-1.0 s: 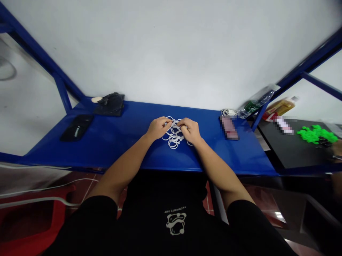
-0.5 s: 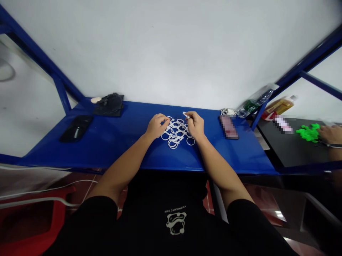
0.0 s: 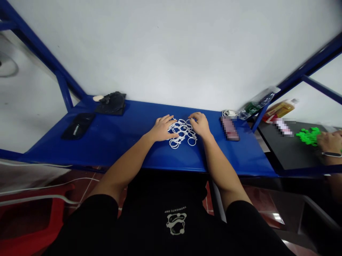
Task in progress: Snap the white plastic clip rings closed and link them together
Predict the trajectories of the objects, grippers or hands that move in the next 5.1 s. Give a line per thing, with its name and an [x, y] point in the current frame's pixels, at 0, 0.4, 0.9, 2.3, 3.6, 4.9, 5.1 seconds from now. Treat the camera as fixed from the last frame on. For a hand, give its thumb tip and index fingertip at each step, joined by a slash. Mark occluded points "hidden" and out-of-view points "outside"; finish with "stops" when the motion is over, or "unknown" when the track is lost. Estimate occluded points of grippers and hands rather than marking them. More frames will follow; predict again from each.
pile of white plastic clip rings: [179, 133] [179, 133] [178, 132] [174, 123] [177, 122] [175, 119] [175, 119]
white plastic clip ring: [190, 122] [192, 124] [194, 127] hidden hidden hidden hidden
white plastic clip ring: [192, 141] [192, 141] [192, 141] [192, 141] [189, 131] hidden hidden
left hand: [178, 135]/[177, 121] [179, 138]/[177, 120] [177, 135]/[175, 120] [170, 119]/[171, 110] [172, 128]/[167, 115] [169, 121]/[166, 114] [168, 120]/[165, 117]
right hand: [191, 119]/[187, 119] [186, 133]/[187, 114] [190, 132]/[190, 115] [181, 130]/[177, 116] [184, 130]/[187, 114] [175, 133]/[178, 117] [177, 130]/[179, 117]

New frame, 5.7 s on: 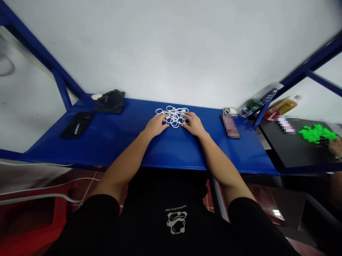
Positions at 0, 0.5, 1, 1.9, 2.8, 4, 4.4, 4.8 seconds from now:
left hand: [168, 124]/[168, 115] [170, 123]/[169, 116] [170, 123]/[169, 114] [172, 121]/[174, 117] [176, 124]/[177, 123] [174, 124]/[175, 126] stops
right hand: [181, 125]/[182, 115] [184, 122]/[182, 118] [184, 121]/[183, 120] [177, 127]/[173, 127] [176, 125]/[175, 125] [178, 125]/[178, 127] [179, 126]/[179, 128] [182, 124]/[178, 125]

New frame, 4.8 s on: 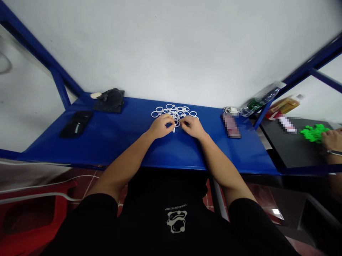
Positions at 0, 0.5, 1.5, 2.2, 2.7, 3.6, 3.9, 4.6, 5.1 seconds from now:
white plastic clip ring: [174, 128] [173, 132] [166, 142] stops
white plastic clip ring: hidden hidden [178, 123] [175, 122] [174, 124] [173, 126] [173, 133] [172, 139] [172, 139]
white plastic clip ring: hidden hidden hidden hidden hidden hidden [191, 127] [181, 123] [176, 124]
left hand: [174, 124]/[174, 125] [176, 135]/[176, 134] [174, 127]/[175, 126] [175, 124]/[175, 117] [177, 128]/[178, 122] [176, 127]/[177, 124] [178, 136]/[178, 134] [177, 129]/[177, 127] [175, 125]/[173, 129]
right hand: [182, 123]/[179, 124] [183, 125]/[178, 122] [183, 123]/[181, 124] [180, 123]/[178, 124] [181, 123]/[179, 125] [181, 121]/[180, 118] [195, 123]/[194, 120] [183, 125]/[185, 126] [177, 127]/[180, 128]

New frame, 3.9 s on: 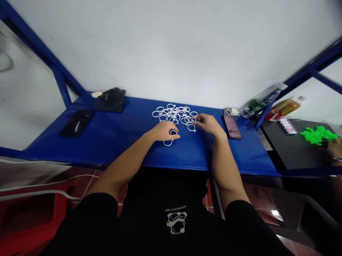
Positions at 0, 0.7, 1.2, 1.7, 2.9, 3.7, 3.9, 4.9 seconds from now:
white plastic clip ring: [191, 127] [182, 123] [177, 124] [177, 125] [173, 132] [174, 132] [174, 141] [174, 141]
left hand: [179, 136]/[178, 134] [178, 129]/[178, 127] [176, 125]/[174, 128] [176, 127]/[175, 129] [173, 125]/[174, 126] [177, 132]/[178, 130] [178, 134]/[180, 132] [177, 129]/[178, 127]
right hand: [195, 123]/[195, 120] [184, 125]/[186, 126] [178, 127]/[180, 128] [178, 128]/[182, 130] [176, 132]/[174, 133] [185, 126]/[181, 122] stops

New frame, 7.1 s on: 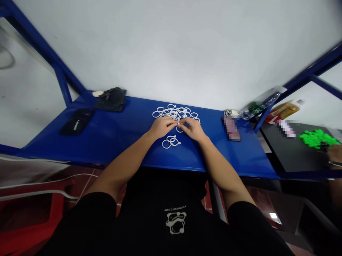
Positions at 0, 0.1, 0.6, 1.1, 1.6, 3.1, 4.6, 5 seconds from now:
white plastic clip ring: [180, 128] [180, 128] [180, 128] [179, 128] [182, 135] stops
left hand: [177, 123]/[179, 124] [177, 124]/[179, 124] [176, 124]/[177, 126] [174, 124]/[175, 123] [176, 129]/[177, 128] [178, 136]/[177, 137] [177, 127]/[176, 127] [176, 125]/[176, 126]
right hand: [178, 124]/[178, 125] [178, 124]/[179, 125] [177, 125]/[179, 127] [180, 131]/[179, 131] [185, 125]/[181, 123] [183, 127]/[181, 122] [179, 126]/[177, 128] [180, 125]/[177, 126]

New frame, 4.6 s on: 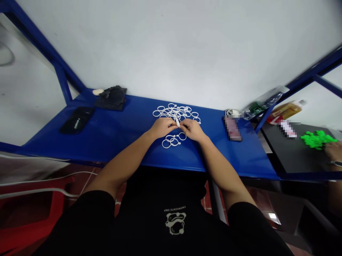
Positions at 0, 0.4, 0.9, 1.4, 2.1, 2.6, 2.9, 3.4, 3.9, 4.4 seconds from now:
white plastic clip ring: [177, 122] [178, 122] [173, 132] stops
white plastic clip ring: hidden hidden hidden hidden [178, 121] [178, 122] [179, 124] [190, 139] stops
left hand: [177, 126]/[176, 127] [176, 125]/[176, 126] [171, 125]/[172, 123] [172, 125]/[172, 123] [174, 121]/[176, 116] [177, 123]/[178, 123] [177, 122]/[177, 124] [173, 126]/[175, 124] [173, 126]/[174, 125] [174, 125]/[174, 128]
right hand: [179, 126]/[177, 127] [180, 124]/[177, 126] [182, 127]/[179, 126] [184, 124]/[180, 120] [181, 121]/[179, 116] [179, 124]/[176, 122] [179, 123]/[177, 124] [187, 123]/[185, 123] [184, 125]/[184, 124] [182, 125]/[180, 124]

